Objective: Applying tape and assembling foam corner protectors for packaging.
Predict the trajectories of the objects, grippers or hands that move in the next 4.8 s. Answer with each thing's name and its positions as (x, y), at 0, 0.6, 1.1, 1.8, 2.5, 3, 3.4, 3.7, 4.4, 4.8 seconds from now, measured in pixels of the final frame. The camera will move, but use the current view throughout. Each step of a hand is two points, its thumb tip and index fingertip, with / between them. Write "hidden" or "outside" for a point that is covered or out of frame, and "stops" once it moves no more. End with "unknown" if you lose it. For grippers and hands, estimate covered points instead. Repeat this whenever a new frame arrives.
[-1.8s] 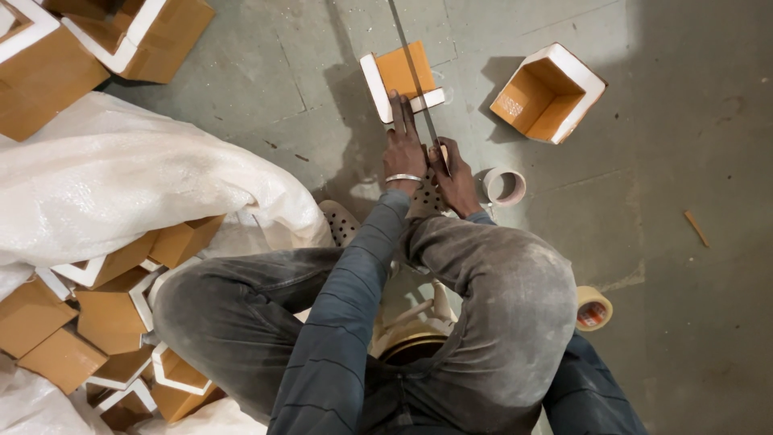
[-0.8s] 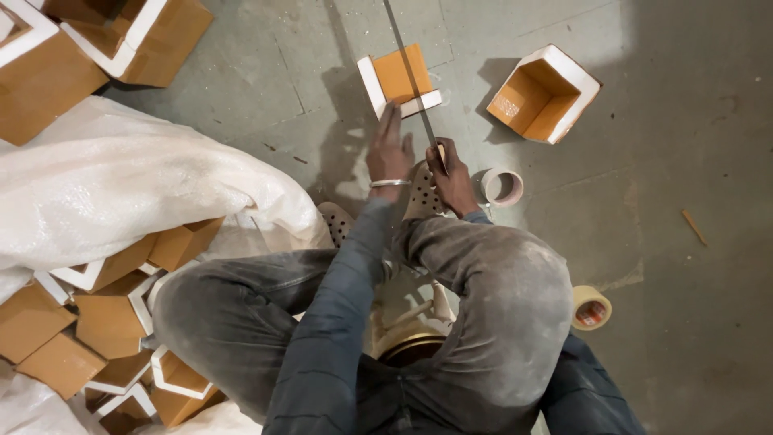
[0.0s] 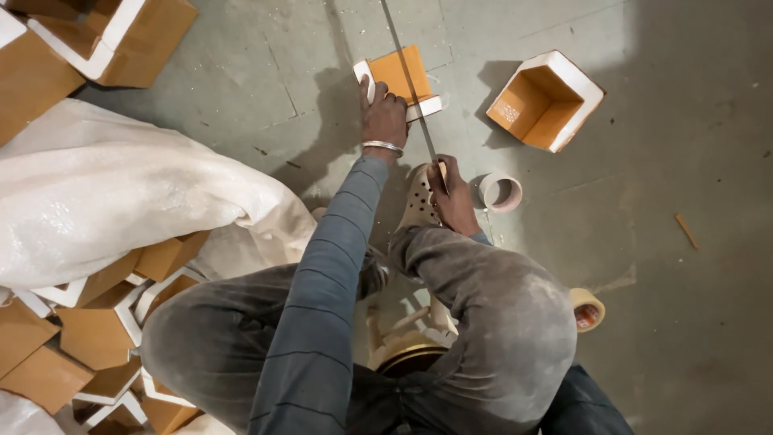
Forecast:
hand saw with wooden handle: (417, 104) (406, 80) (414, 106) (421, 105) (429, 105) (443, 138) (453, 160) (445, 140) (434, 112) (447, 152)
small cardboard and foam corner protector: (397, 83) (396, 84) (392, 80) (410, 107) (417, 115) (417, 114) (419, 116) (422, 113) (420, 121) (421, 111)
left hand: (401, 109)/(399, 107) (400, 107)/(398, 106) (393, 106)/(394, 105) (404, 119)/(404, 112) (416, 92)/(410, 102) (415, 80)/(410, 102) (416, 77)/(408, 97) (416, 73)/(412, 86) (413, 66)/(405, 89) (402, 57)/(397, 85)
right hand: (430, 168)/(436, 161) (419, 138)/(425, 130) (433, 175)/(438, 169) (434, 164)/(439, 150) (439, 167)/(444, 155) (463, 206)/(465, 192) (474, 228)/(478, 221) (460, 200)/(466, 193) (446, 176)/(450, 169) (465, 220)/(472, 214)

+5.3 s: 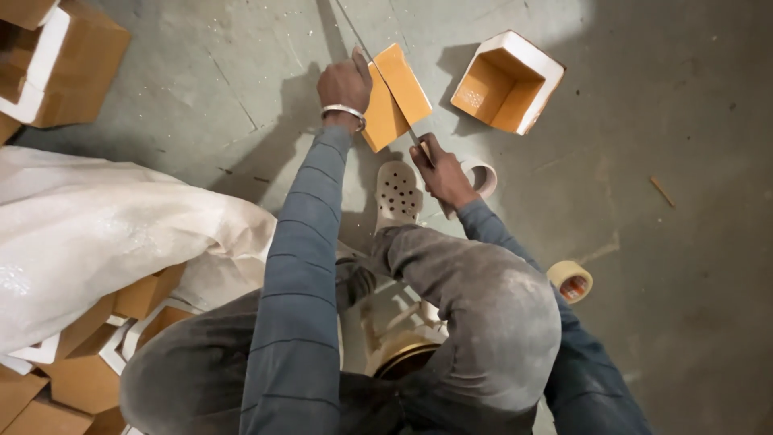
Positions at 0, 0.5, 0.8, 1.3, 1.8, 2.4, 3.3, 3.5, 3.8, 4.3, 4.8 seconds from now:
hand saw with wooden handle: (393, 97) (381, 77) (379, 75) (415, 144) (402, 127) (390, 96) (411, 129) (411, 113) (423, 90) (393, 110) (394, 110)
small cardboard and foam corner protector: (385, 97) (370, 74) (368, 70) (364, 67) (364, 65) (357, 55) (388, 95) (393, 94) (402, 87) (373, 96) (379, 90)
left hand: (360, 49)/(358, 79) (380, 129)/(353, 50) (369, 108)/(353, 34) (366, 108)/(351, 32) (363, 105)/(370, 36) (358, 88)/(366, 25) (378, 137)/(374, 51) (386, 122)/(363, 22) (407, 103)/(367, 11) (386, 147)/(363, 74) (376, 126)/(363, 56)
right hand: (412, 151)/(418, 146) (398, 128)/(406, 125) (398, 127)/(405, 123) (441, 204)/(451, 178) (425, 184)/(430, 175) (411, 141)/(417, 132) (429, 178)/(434, 161) (435, 174)/(438, 159) (441, 158)/(443, 149) (411, 155)/(417, 148) (410, 160)/(417, 144)

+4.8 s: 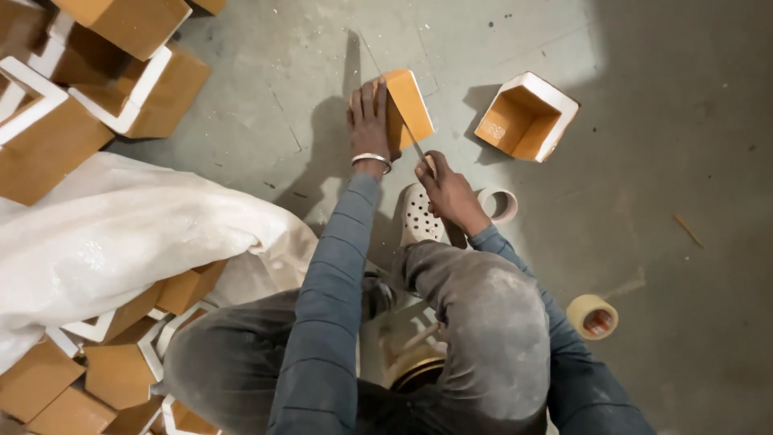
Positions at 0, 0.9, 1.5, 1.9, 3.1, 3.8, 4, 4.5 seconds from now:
hand saw with wooden handle: (405, 126) (405, 124) (397, 107) (393, 94) (401, 117) (456, 165) (453, 185) (478, 183)
small cardboard and foam corner protector: (394, 112) (388, 96) (385, 94) (384, 83) (378, 79) (371, 83) (363, 117) (370, 194)
left hand: (391, 144)/(380, 83) (390, 135)/(371, 64) (391, 135)/(370, 62) (389, 127)/(368, 60) (383, 116)/(351, 56) (392, 99)/(349, 47) (390, 136)/(339, 95) (388, 205)/(352, 165)
right hand: (417, 169)/(425, 157) (424, 172)/(428, 173) (414, 149)/(420, 150) (409, 129)/(416, 129) (416, 152)/(423, 149) (472, 234)/(481, 218) (491, 257)/(492, 229) (530, 186)/(536, 169)

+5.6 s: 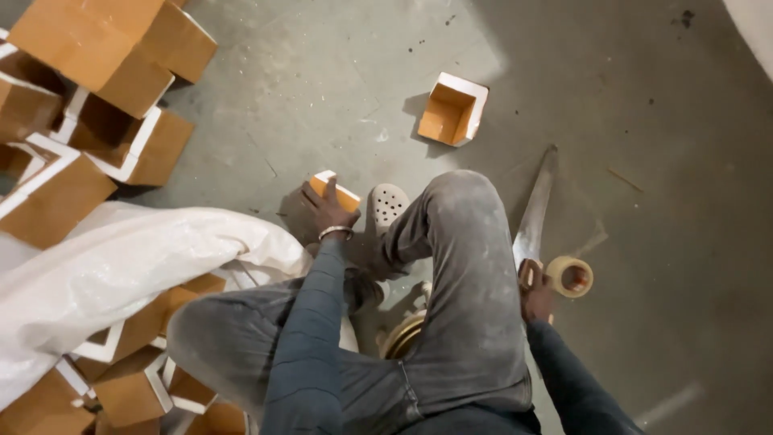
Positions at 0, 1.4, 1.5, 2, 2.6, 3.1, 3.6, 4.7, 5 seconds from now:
hand saw with wooden handle: (534, 224) (507, 173) stops
small cardboard and foam corner protector: (335, 195) (345, 177) (343, 179) (360, 162) (350, 149) (339, 148) (340, 149) (352, 155) (347, 147)
large cardboard and foam corner protector: (453, 110) (453, 110) (444, 116) (406, 119) (377, 130) (363, 131) (363, 131) (366, 125) (378, 127)
left hand: (357, 208)/(334, 177) (340, 188)/(318, 180) (341, 187)/(320, 186) (349, 171)/(330, 167) (353, 171)/(349, 168) (345, 167)/(348, 160) (347, 167)/(348, 161) (347, 174)/(346, 187) (351, 159)/(335, 165)
right hand: (522, 281)/(532, 261) (441, 162)/(431, 128) (467, 149)/(450, 124) (443, 102)/(435, 113) (396, 97)/(396, 116) (373, 98)/(382, 117) (370, 96)/(383, 116) (365, 151)/(370, 107) (391, 146)/(399, 103)

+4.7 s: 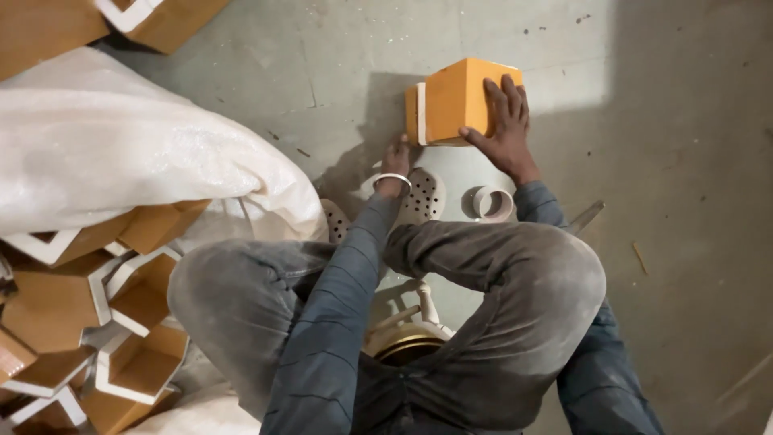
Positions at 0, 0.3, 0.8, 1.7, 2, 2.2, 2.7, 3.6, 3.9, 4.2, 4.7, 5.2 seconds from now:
small cardboard and foam corner protector: (417, 115) (424, 108) (427, 119) (420, 111) (422, 107) (414, 104) (416, 100) (409, 104) stops
large cardboard and foam corner protector: (471, 101) (482, 110) (472, 131) (463, 135) (452, 135) (451, 134) (445, 143) stops
thin whitish tape roll: (493, 204) (493, 204) (493, 204) (493, 204) (493, 204) (493, 204) (493, 204) (449, 136) (437, 128) (443, 134) (439, 123) (438, 119)
left hand: (405, 136)/(392, 145) (425, 126)/(397, 119) (430, 139)/(401, 99) (422, 140)/(395, 89) (444, 152)/(393, 87) (434, 153)/(384, 85) (429, 146)/(381, 80) (414, 145)/(383, 87) (431, 153)/(385, 86) (432, 150)/(384, 86) (429, 156)/(387, 86) (417, 116)/(391, 83)
right hand: (460, 135)/(489, 84) (493, 142)/(520, 95) (475, 147)/(501, 119) (459, 152)/(489, 126) (456, 152)/(482, 134) (467, 149)/(484, 130) (551, 261)/(555, 245) (465, 158)/(464, 145) (453, 133)/(448, 129) (460, 145)/(454, 144) (454, 132)/(448, 131) (454, 128)/(456, 116)

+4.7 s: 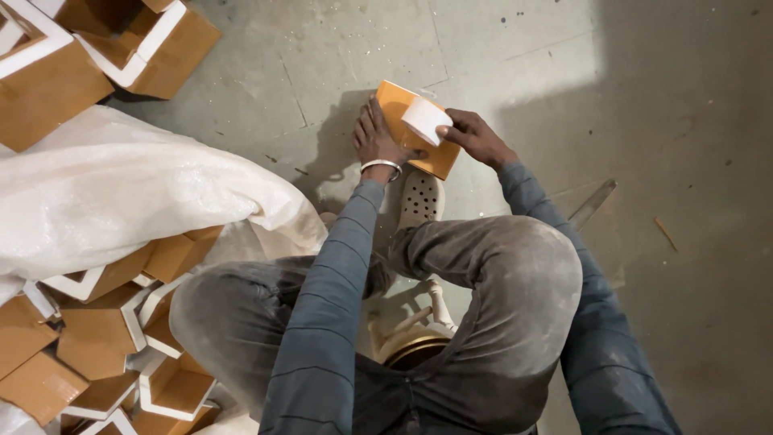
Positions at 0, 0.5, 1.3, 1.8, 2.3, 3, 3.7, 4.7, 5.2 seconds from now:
small cardboard and foam corner protector: (393, 106) (391, 106) (397, 115) (397, 115) (397, 115) (404, 118) (399, 124) (398, 110) (392, 117)
thin whitish tape roll: (426, 121) (426, 116) (451, 134) (488, 155) (483, 153) (487, 154) (477, 159) (477, 156) (473, 155)
left hand: (423, 155)/(368, 95) (403, 119)/(373, 91) (377, 84)/(372, 94) (364, 89)/(359, 94) (363, 92)/(360, 100) (370, 96)/(370, 102) (378, 98)/(374, 113) (427, 100)/(369, 72) (465, 135)/(450, 100)
right hand: (437, 129)/(434, 128) (438, 124)/(441, 111) (447, 139)/(454, 135) (472, 154)/(492, 147) (469, 152)/(486, 144) (476, 147)/(484, 153) (467, 153)/(476, 159) (469, 147)/(473, 152) (465, 144)/(472, 150)

